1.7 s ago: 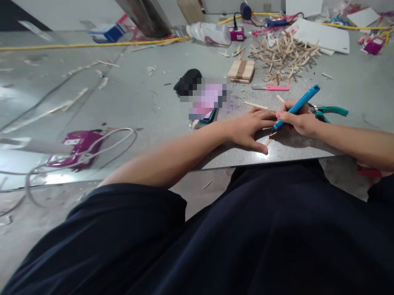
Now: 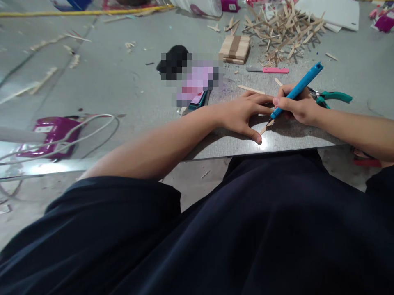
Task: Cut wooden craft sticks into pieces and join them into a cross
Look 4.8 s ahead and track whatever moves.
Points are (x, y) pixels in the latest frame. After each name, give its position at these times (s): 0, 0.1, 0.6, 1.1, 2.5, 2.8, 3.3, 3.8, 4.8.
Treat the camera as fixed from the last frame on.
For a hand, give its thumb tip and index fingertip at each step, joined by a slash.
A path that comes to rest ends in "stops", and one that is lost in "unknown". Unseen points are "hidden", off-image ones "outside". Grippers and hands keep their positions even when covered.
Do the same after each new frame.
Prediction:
right hand: (263, 99)/(279, 108) (264, 101)/(278, 106) (262, 102)/(280, 106) (258, 112)/(277, 104) (261, 113)/(275, 108) (259, 115)/(276, 108) (259, 114)/(275, 105) (258, 113)/(275, 106) (262, 112)/(276, 105)

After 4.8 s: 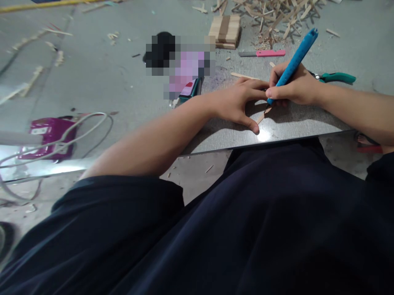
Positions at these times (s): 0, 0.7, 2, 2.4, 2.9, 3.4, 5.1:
blue utility knife: (292, 66) (293, 65) (295, 66) (294, 66) (293, 66) (296, 66) (309, 107)
right hand: (257, 100)/(273, 91) (254, 94)/(273, 91) (258, 96)/(272, 89) (256, 93)/(272, 89) (256, 85)/(273, 87) (261, 91)/(275, 88) (274, 120)/(275, 109)

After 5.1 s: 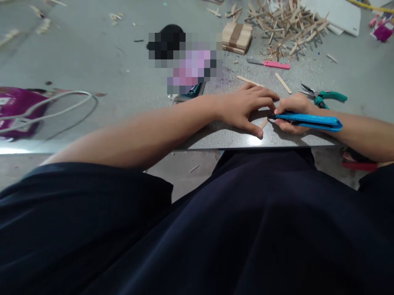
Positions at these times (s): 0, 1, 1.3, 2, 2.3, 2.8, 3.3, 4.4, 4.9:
blue utility knife: (306, 120) (307, 121) (307, 122) (312, 117) (309, 117) (308, 115) (309, 113) (309, 120) (305, 142)

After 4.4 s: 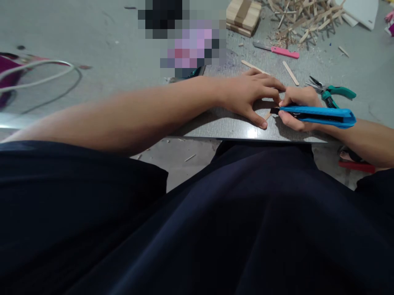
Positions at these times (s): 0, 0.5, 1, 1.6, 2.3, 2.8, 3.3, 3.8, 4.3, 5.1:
blue utility knife: (315, 116) (308, 138) (316, 116) (316, 99) (320, 110) (319, 115) (319, 119) (321, 122) (322, 123) (338, 96)
left hand: (268, 126)/(277, 107) (267, 128)/(284, 100) (268, 113)/(274, 101) (264, 146)/(272, 115) (266, 138)/(274, 123) (266, 137)/(275, 122) (262, 130)/(271, 119) (262, 130)/(272, 120) (262, 132)/(273, 120) (259, 143)/(278, 115)
right hand: (281, 119)/(286, 111) (275, 127)/(277, 128) (278, 119)/(279, 118) (274, 110)/(281, 105) (278, 115)/(282, 113) (281, 118)/(286, 115) (278, 119)/(280, 114) (274, 124)/(282, 117) (275, 129)/(284, 118) (289, 89)/(296, 88)

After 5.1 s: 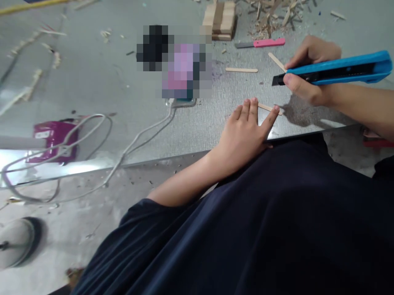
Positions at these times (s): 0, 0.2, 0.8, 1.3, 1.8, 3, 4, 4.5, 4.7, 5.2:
blue utility knife: (336, 71) (335, 67) (311, 39) (316, 55) (312, 70) (302, 82) (302, 83) (302, 87) (302, 88) (301, 92)
wooden craft stick: (267, 108) (268, 107) (261, 102) (264, 104) (263, 103) stops
left hand: (265, 140)/(277, 108) (271, 139)/(270, 102) (224, 42)/(234, 63) (253, 107)/(253, 100) (249, 101)/(251, 104) (254, 93)/(256, 97) (251, 96)/(256, 98) (253, 96)/(255, 100) (254, 96)/(256, 100) (253, 105)/(254, 101)
right hand: (277, 80)/(287, 76) (282, 68)/(286, 69) (260, 27)/(274, 42) (269, 43)/(277, 57) (266, 68)/(271, 68) (262, 99)/(266, 95) (264, 97)/(264, 94) unknown

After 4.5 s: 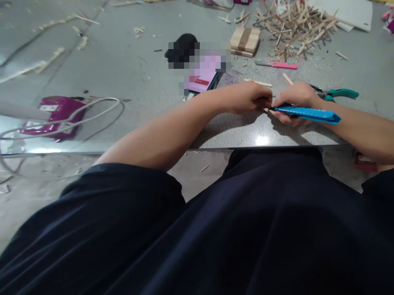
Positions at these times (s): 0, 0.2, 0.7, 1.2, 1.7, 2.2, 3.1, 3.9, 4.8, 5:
blue utility knife: (308, 106) (308, 107) (307, 110) (309, 104) (309, 104) (309, 106) (306, 93) (302, 72) (307, 81) (309, 87)
left hand: (262, 107)/(264, 111) (263, 107)/(264, 111) (261, 115)/(262, 112) (262, 115)/(260, 111) (264, 117)/(260, 113) (263, 116)/(260, 113) (263, 114)/(260, 110) stops

